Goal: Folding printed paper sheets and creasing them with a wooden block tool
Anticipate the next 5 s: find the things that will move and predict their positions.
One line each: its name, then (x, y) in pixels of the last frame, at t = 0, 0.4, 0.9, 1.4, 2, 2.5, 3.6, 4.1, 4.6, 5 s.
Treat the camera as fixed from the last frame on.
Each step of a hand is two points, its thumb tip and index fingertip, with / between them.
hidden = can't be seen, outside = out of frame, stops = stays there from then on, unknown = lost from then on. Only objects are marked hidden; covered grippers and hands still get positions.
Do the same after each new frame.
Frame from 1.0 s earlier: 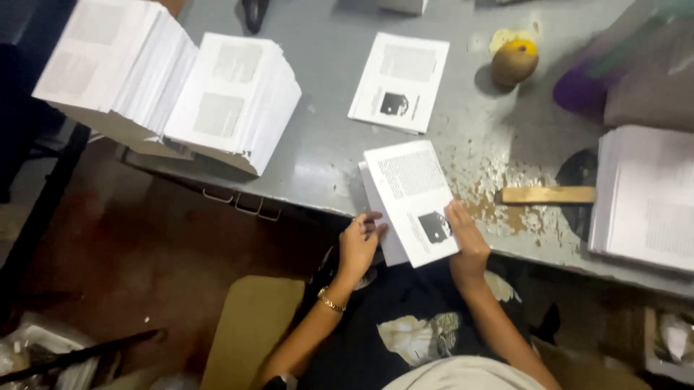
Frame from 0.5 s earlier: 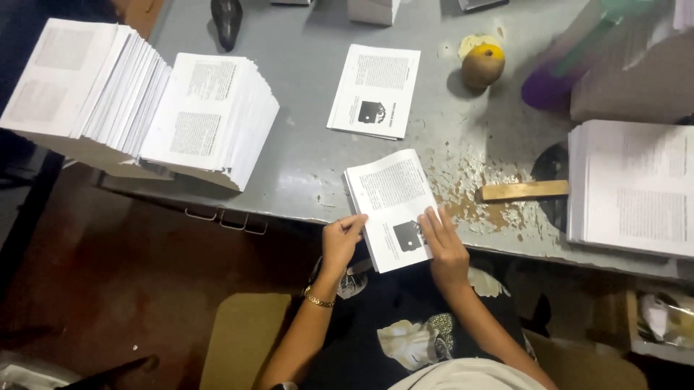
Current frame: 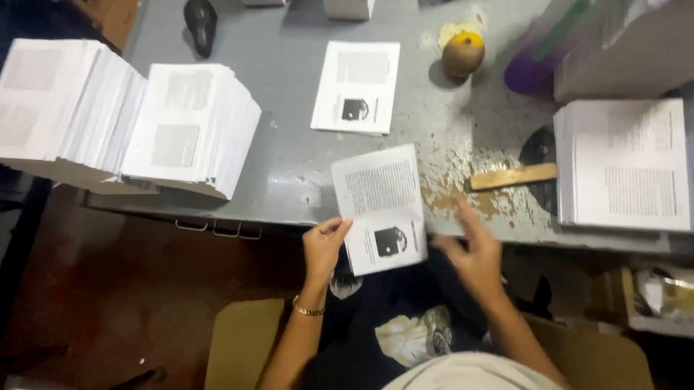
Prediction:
folded printed paper sheet: (381, 210) (390, 218) (387, 234) (385, 243) (382, 244) (384, 236) (385, 231) (389, 182) (389, 179) (392, 172)
left hand: (351, 220)/(342, 217) (354, 229)/(349, 223) (355, 238)/(349, 248) (351, 241)/(343, 251) (347, 244)/(341, 256) (347, 242)/(344, 252) (352, 223)/(349, 218) (355, 188)/(345, 180) (355, 186)/(346, 178) (357, 174)/(345, 166)
right hand: (432, 239)/(457, 197) (431, 231)/(444, 213) (441, 262)/(450, 250) (448, 273)/(446, 266) (450, 275)/(450, 269) (452, 263)/(454, 264) (442, 262)/(447, 254) (431, 193)/(429, 186) (428, 186)/(430, 180) (428, 176)/(433, 172)

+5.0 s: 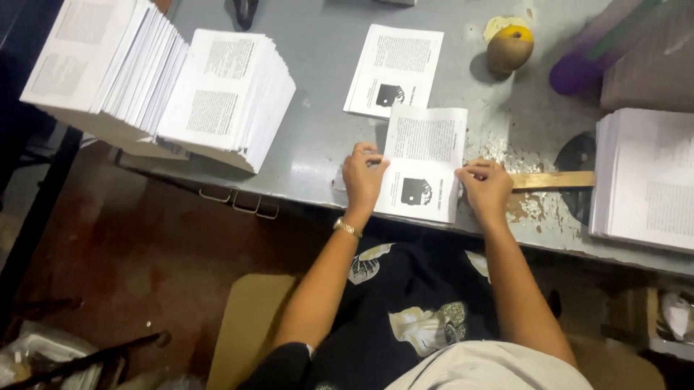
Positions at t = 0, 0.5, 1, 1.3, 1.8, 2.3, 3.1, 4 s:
folded printed paper sheet: (422, 165) (422, 164) (421, 168) (420, 167) (419, 166) (422, 164) (420, 166) (389, 180)
flat wooden creasing block: (548, 180) (548, 180) (548, 180) (546, 186) (494, 205) (498, 149) (491, 144) (536, 190)
left hand: (387, 163)/(375, 153) (394, 167)/(391, 134) (446, 206)/(447, 188) (446, 204)/(447, 187) (443, 205)/(441, 163) (444, 210)/(442, 160) (442, 209)/(435, 159) (375, 216)/(390, 202)
right hand: (458, 173)/(463, 170) (461, 174)/(465, 171) (469, 176)/(471, 170) (510, 199)/(508, 179) (463, 215)/(452, 208) (465, 143)/(459, 136) (452, 140)/(461, 141) (496, 197)/(502, 181)

